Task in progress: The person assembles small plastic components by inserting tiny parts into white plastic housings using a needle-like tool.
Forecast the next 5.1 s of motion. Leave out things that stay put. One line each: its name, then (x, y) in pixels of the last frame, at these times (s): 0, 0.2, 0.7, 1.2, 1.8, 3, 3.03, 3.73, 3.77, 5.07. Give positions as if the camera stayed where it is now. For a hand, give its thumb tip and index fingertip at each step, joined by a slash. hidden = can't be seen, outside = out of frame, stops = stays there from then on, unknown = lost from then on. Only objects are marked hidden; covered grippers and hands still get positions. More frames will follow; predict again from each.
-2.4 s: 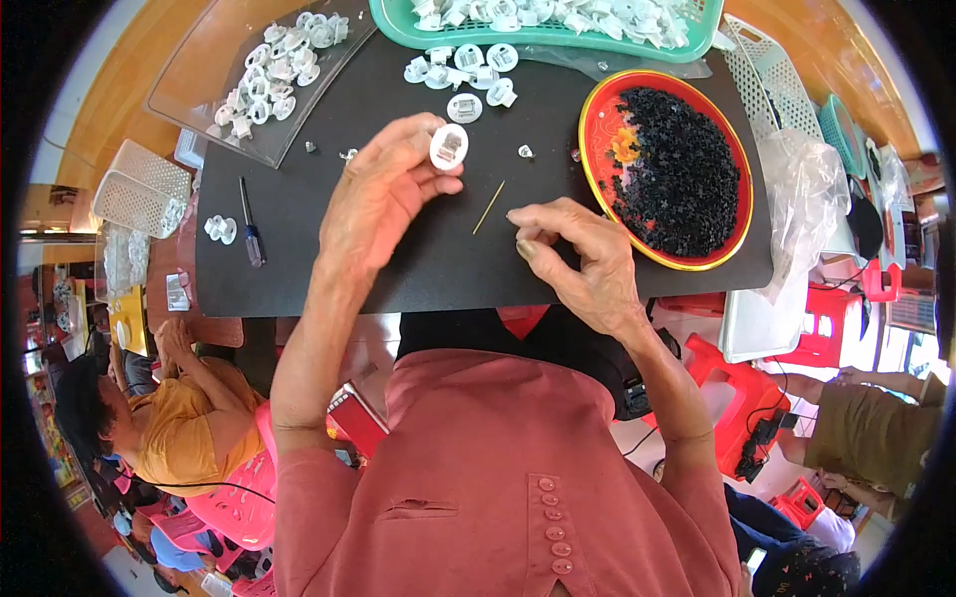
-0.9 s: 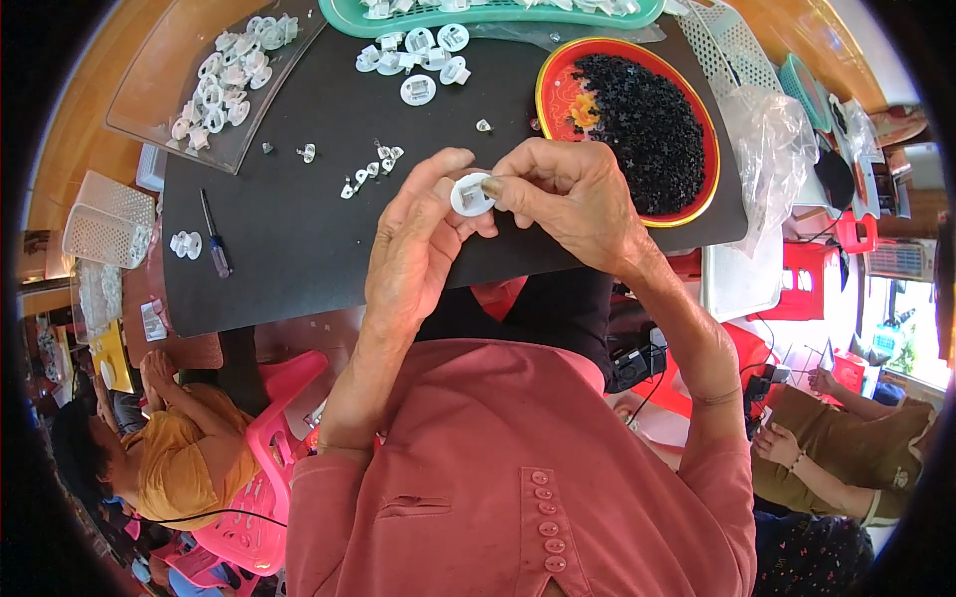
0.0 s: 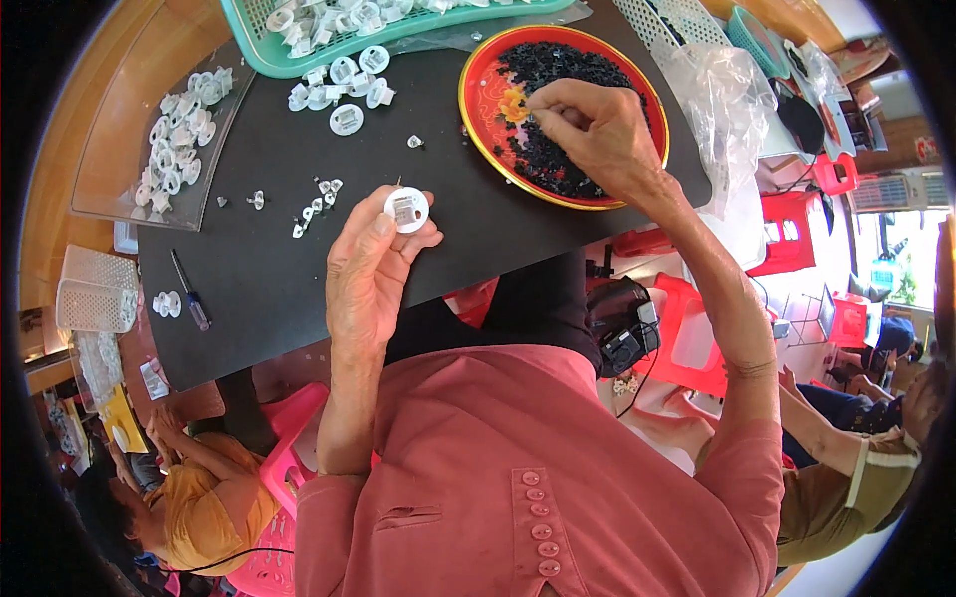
round white plastic housing: (406, 209) (408, 211) (409, 213) (410, 211) (416, 205) (426, 218) (428, 218) (423, 209) stops
tiny black plastic part: hidden hidden hidden (470, 137) (435, 186) hidden hidden hidden hidden (418, 200)
left hand: (376, 218)/(398, 185) (380, 221)/(400, 188) (383, 222)/(405, 191) (381, 218)/(403, 189) (385, 212)/(407, 182) (399, 206)/(432, 185) (401, 206)/(434, 184) (396, 202)/(430, 181) (397, 203)/(430, 182) (384, 205)/(417, 180)
right hand: (544, 115)/(539, 109) (529, 124)/(522, 114) (513, 127)/(516, 123) (485, 145)/(481, 132) (447, 186)/(438, 180) (440, 203)/(431, 200) (442, 205)/(433, 201) (434, 194)/(438, 183) (434, 194)/(437, 183) (444, 234)/(430, 194)

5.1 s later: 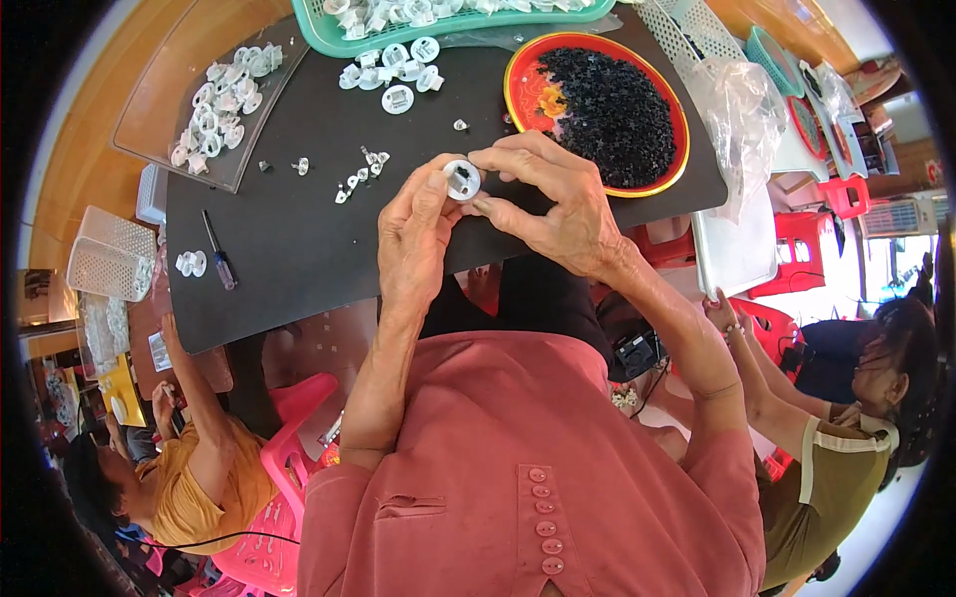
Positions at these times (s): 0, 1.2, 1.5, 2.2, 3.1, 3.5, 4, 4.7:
round white plastic housing: (397, 99) (397, 99) (396, 103) (431, 202) (452, 185) (459, 194) stops
left hand: (432, 173)/(462, 156) (308, 83)/(296, 62) (390, 98)/(388, 85) (416, 192)/(423, 186) (424, 181)/(451, 165) (434, 192)/(455, 176) (428, 189)/(449, 172) (427, 191)/(448, 172)
right hand: (486, 203)/(477, 165) (474, 220)/(466, 174) (471, 219)/(462, 181) (449, 200)/(447, 193) (472, 196)/(468, 178) stops

